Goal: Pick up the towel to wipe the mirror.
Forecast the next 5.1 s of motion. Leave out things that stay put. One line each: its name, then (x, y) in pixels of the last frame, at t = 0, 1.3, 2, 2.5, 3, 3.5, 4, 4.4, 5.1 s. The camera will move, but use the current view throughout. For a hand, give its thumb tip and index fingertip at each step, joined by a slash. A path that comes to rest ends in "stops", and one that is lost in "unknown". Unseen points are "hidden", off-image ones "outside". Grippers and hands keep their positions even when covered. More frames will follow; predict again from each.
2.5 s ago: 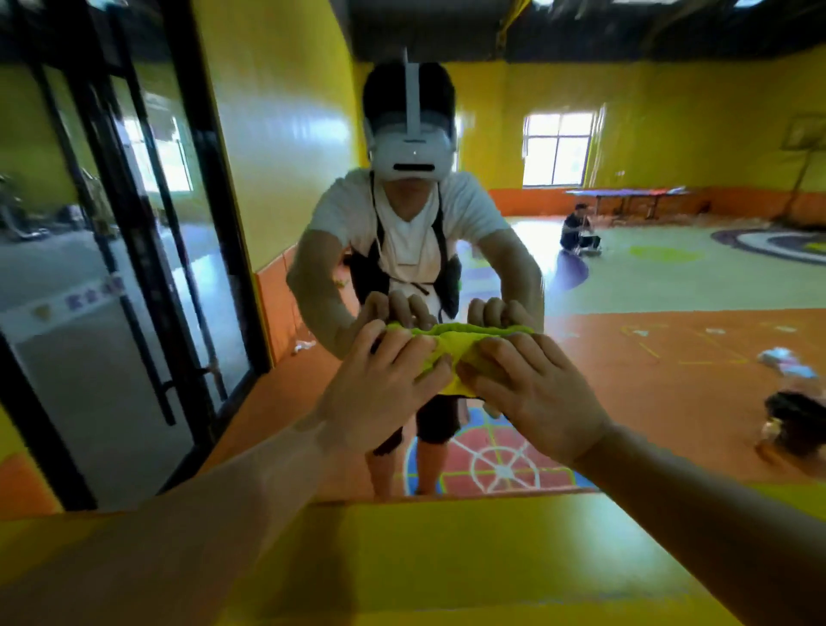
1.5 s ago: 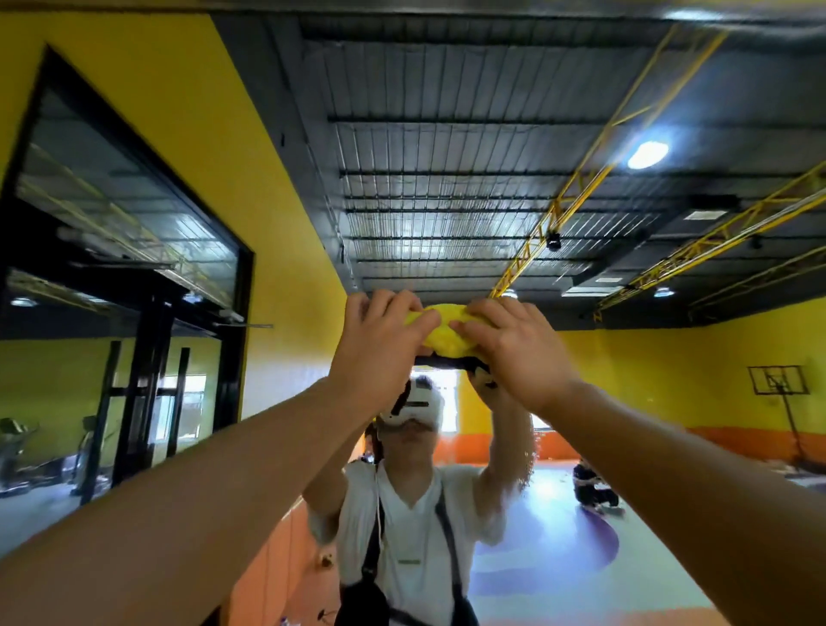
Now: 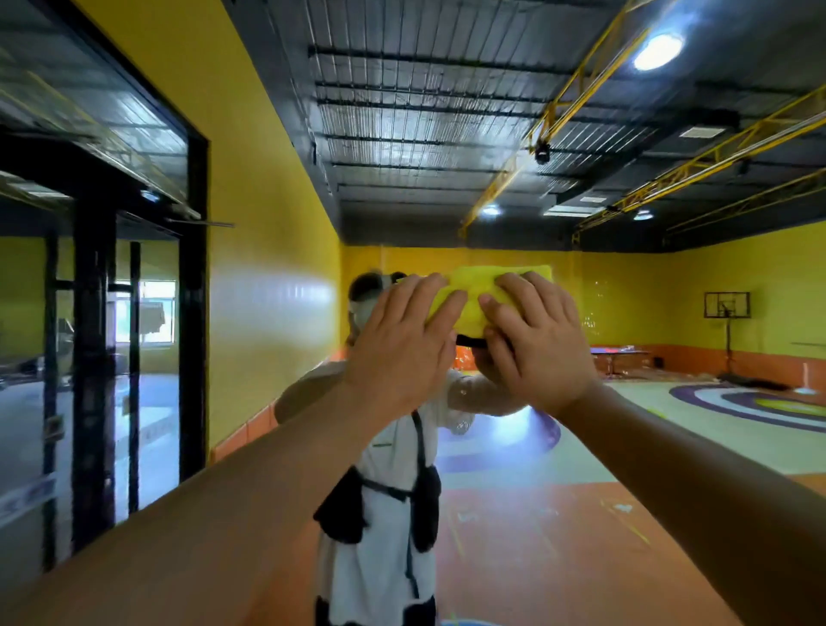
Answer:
yellow towel: (474, 302) outside outside outside outside outside (542, 560) (543, 565) (559, 239)
left hand: (448, 327)/(452, 291) outside outside outside outside outside (520, 603)/(546, 576) (511, 602)/(540, 572) (529, 261)/(567, 226)
right hand: (491, 326)/(491, 299) outside outside outside outside outside (582, 604)/(560, 580) (589, 588)/(559, 577) (582, 267)/(573, 242)

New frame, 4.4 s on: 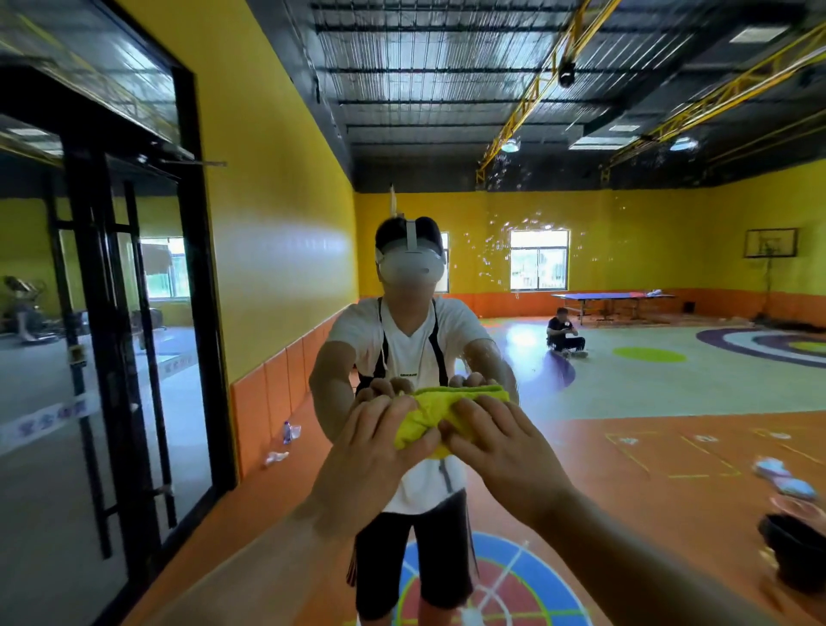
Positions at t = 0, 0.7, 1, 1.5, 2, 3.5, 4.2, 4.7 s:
yellow towel: (436, 416) (456, 93) outside outside (556, 172) outside outside outside
left hand: (408, 448)/(433, 421) (428, 122)/(460, 74) (448, 22)/outside (543, 16)/outside (528, 196)/(539, 173) outside outside outside
right hand: (471, 430)/(451, 426) (483, 125)/(472, 96) (500, 38)/outside (572, 14)/outside (576, 195)/(570, 173) outside outside outside

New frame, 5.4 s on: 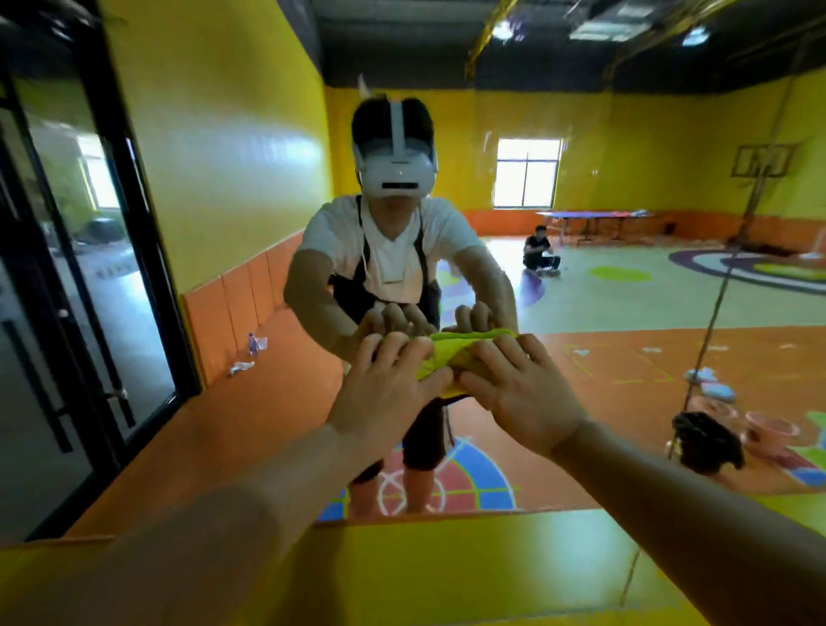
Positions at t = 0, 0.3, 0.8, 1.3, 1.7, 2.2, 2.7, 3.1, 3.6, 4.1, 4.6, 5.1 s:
yellow towel: (450, 359) (446, 344) (464, 175) outside outside outside outside outside (590, 267) (559, 474) (534, 595) (543, 605)
left hand: (426, 376)/(439, 370) (433, 382)/(441, 357) (428, 202)/(458, 174) outside outside outside outside (623, 34)/outside (568, 295)/(580, 270) (544, 489)/(556, 484) (532, 609)/(532, 608) (537, 615)/(540, 615)
right hand: (476, 375)/(466, 375) (480, 358)/(466, 358) (504, 197)/(485, 186) outside outside outside outside (666, 46)/outside (631, 284)/(603, 266) (577, 490)/(567, 484) (550, 609)/(546, 607) (558, 616)/(554, 616)

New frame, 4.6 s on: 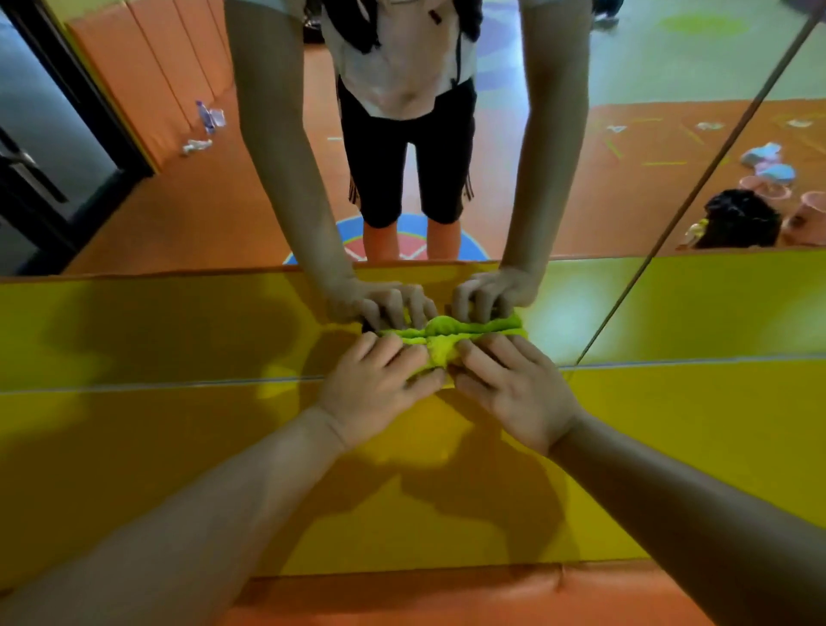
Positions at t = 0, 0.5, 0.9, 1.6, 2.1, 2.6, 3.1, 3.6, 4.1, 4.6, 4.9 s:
yellow towel: (443, 354) (456, 366) (503, 346) hidden hidden hidden hidden hidden hidden hidden hidden
left hand: (434, 369)/(438, 369) (445, 377)/(450, 377) (494, 358)/(500, 357) unknown
right hand: (461, 370)/(459, 368) (473, 378)/(472, 379) (528, 370)/(522, 365) unknown

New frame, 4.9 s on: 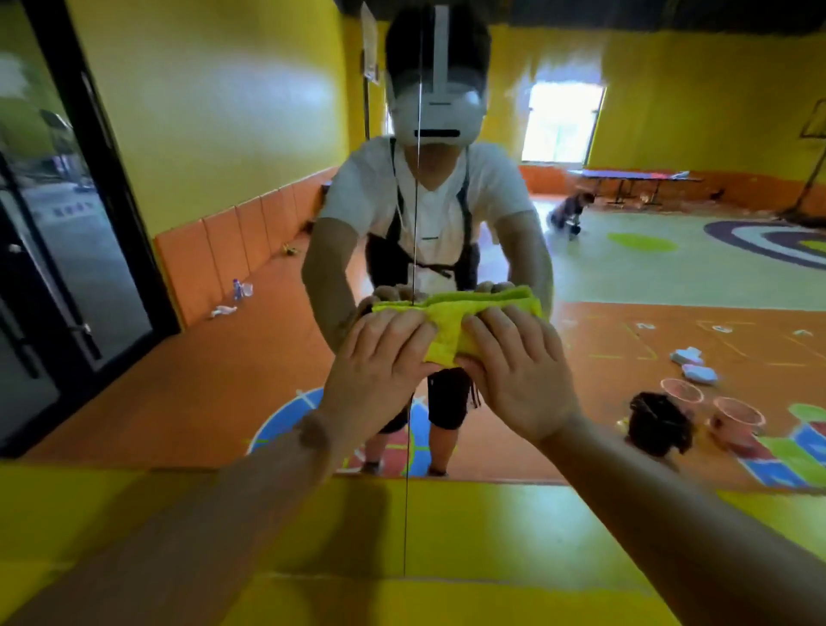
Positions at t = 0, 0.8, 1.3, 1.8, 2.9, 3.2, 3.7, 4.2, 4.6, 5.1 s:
yellow towel: (449, 332) (419, 568) (435, 584) (469, 552) (614, 5) outside outside outside outside outside
left hand: (443, 355)/(426, 317) (400, 577)/(406, 557) (414, 591)/(421, 575) (443, 559)/(458, 541) (543, 56)/outside outside outside outside outside outside
right hand: (461, 349)/(474, 311) (441, 577)/(433, 556) (454, 592)/(448, 572) (487, 552)/(484, 544) (664, 4)/outside outside outside outside outside outside

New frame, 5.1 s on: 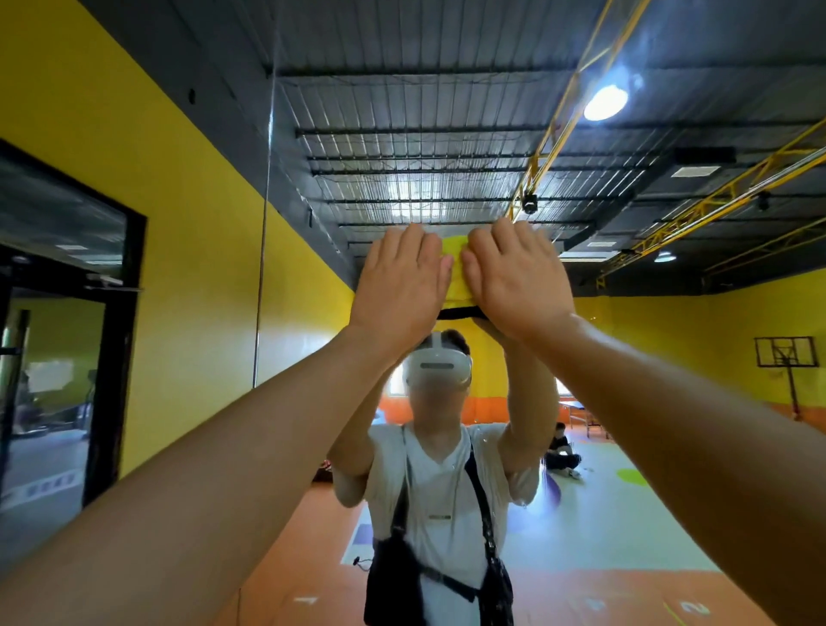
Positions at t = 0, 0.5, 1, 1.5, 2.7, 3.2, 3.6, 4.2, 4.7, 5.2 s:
yellow towel: (456, 271) (464, 420) (470, 616) outside outside outside outside outside (571, 438) (565, 227)
left hand: (443, 254)/(425, 256) (447, 417)/(434, 399) outside/(434, 585) outside outside outside outside outside (530, 439)/(560, 424) (533, 231)/(543, 205)
right hand: (471, 248)/(485, 247) (480, 407)/(495, 399) (485, 621)/(501, 590) outside outside outside outside outside (596, 458)/(602, 455) (591, 241)/(583, 225)

